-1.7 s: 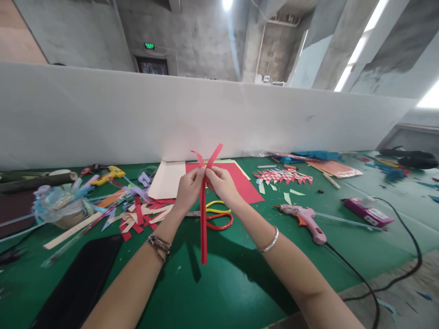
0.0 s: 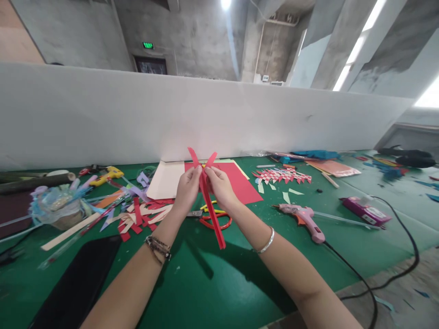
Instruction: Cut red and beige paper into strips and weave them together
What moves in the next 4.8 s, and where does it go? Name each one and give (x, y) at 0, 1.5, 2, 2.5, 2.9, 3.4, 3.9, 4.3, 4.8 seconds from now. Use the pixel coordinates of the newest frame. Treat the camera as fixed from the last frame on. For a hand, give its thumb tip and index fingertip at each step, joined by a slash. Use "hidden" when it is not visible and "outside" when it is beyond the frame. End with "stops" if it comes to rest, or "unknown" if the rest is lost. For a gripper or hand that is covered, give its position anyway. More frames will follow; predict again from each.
red paper strip: (207, 192) (204, 182) (206, 177) (206, 172) (210, 167) (207, 165) (210, 166) (207, 166) (205, 167)
red paper strip: (204, 192) (201, 182) (202, 177) (203, 174) (202, 165) (199, 163) stops

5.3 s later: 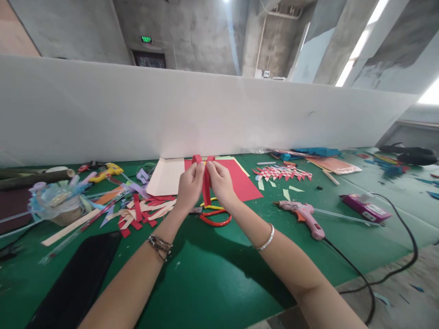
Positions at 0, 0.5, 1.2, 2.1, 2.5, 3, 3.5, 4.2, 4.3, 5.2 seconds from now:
red paper strip: (197, 158) (191, 157) (192, 158) (195, 159) (195, 161) (193, 160) (193, 158) (191, 155) (190, 155) (185, 155)
left hand: (202, 164)/(201, 178) (199, 163)/(197, 179) (198, 164)/(196, 179) (199, 163)/(200, 179) (199, 162)/(199, 178) (200, 162)/(198, 180) (200, 162)/(200, 180) (198, 160)/(197, 179) (197, 160)/(195, 178) (191, 156)/(191, 176)

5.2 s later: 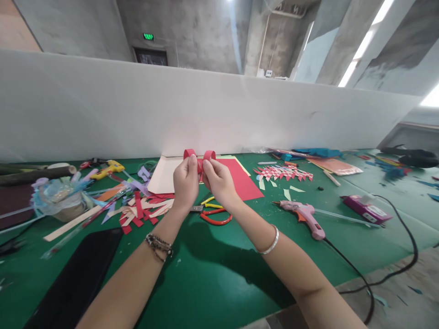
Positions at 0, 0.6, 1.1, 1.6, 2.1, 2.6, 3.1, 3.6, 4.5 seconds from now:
red paper strip: (209, 154) (220, 150) (236, 128) (212, 132) (189, 167) (204, 191) (203, 200) (212, 235) (206, 229)
red paper strip: (189, 153) (184, 160) (183, 164) (166, 191) stops
left hand: (194, 154)/(193, 175) (184, 170)/(185, 178) (181, 163)/(185, 160) (211, 164)/(220, 170) (191, 162)/(203, 153) (205, 166)/(215, 180) (216, 183)/(216, 198) (211, 239)/(210, 253) (202, 228)/(202, 234)
right hand: (204, 158)/(209, 175) (219, 156)/(218, 166) (242, 134)/(230, 148) (230, 140)/(211, 146) (210, 180)/(211, 192) (216, 164)/(211, 159) (212, 172)/(214, 175) (211, 244)/(207, 235) (211, 230)/(216, 241)

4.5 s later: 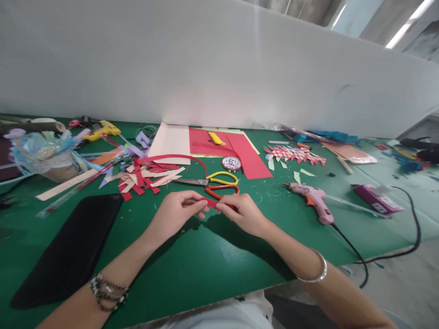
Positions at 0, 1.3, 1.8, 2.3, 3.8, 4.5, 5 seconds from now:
red paper strip: (211, 204) (217, 193) (216, 184) (217, 180) (163, 243) (141, 230) (126, 249)
red paper strip: (208, 146) (208, 146) (208, 146) (208, 146) (208, 146) (218, 145) (223, 145)
left hand: (208, 202)/(206, 208) (194, 186)/(195, 195) (187, 180)/(189, 185) (183, 177)/(186, 183) (160, 225)/(155, 232) (153, 226)/(162, 210) (169, 208)/(178, 193)
right hand: (217, 205)/(221, 216) (231, 197)/(230, 201) (242, 182)/(241, 187) (242, 180)/(241, 185) (185, 202)/(190, 203) (207, 149)/(202, 149) (230, 151)/(228, 147)

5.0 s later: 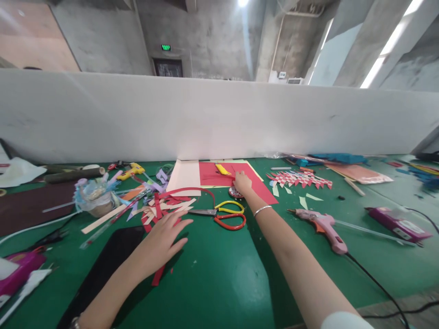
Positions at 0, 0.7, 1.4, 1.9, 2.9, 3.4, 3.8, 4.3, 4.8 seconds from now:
red paper strip: (230, 176) (225, 208) (224, 229) (221, 238) (221, 220) (220, 218) (220, 220) (220, 219) (219, 217)
left hand: (186, 237)/(193, 223) (184, 191)/(190, 189) (225, 222)/(226, 221) (227, 228)/(220, 226) (215, 224)/(214, 236) (211, 217)/(209, 222) (218, 223)/(218, 225) (216, 219)/(216, 221) (210, 212)/(211, 217)
right hand: (237, 180)/(235, 177) (227, 198)/(218, 200) (223, 215)/(215, 216) (220, 218)/(219, 212) (228, 213)/(227, 208) (230, 221)/(234, 229) (224, 225)/(227, 234) (222, 224)/(223, 231) (224, 226)/(220, 227)

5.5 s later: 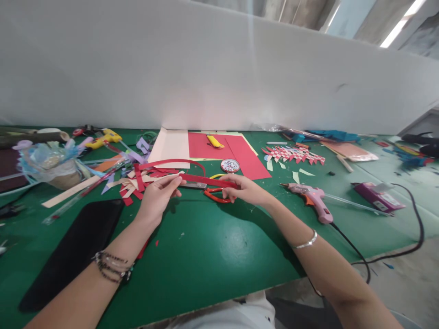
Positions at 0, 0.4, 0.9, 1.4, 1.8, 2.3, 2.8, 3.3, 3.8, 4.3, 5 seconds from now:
red paper strip: (169, 161) (169, 161) (169, 161) (169, 161) (169, 161) (169, 161) (169, 161) (169, 161) (194, 160) (201, 167) (200, 168)
red paper strip: (205, 181) (203, 176) (200, 172) (204, 182) (209, 189) (188, 209) (158, 240) (155, 233) (164, 221) stops
left hand: (184, 177)/(184, 179) (182, 177)/(182, 179) (177, 174)/(178, 176) (178, 171)/(179, 167) (207, 193)/(211, 195) (181, 228)/(168, 253) (131, 235)/(99, 269) (159, 234)/(169, 217) (174, 224)/(179, 206) (193, 169)/(195, 171) (203, 147)/(204, 149)
right hand: (225, 190)/(217, 183) (228, 176)/(228, 182) (232, 171)/(229, 176) (229, 175)/(229, 183) (213, 182)/(218, 194) (204, 179)/(212, 187) (171, 203)/(180, 205) (167, 183)/(172, 186) (199, 160)/(196, 162) (202, 157)/(197, 154) (205, 159)/(206, 168)

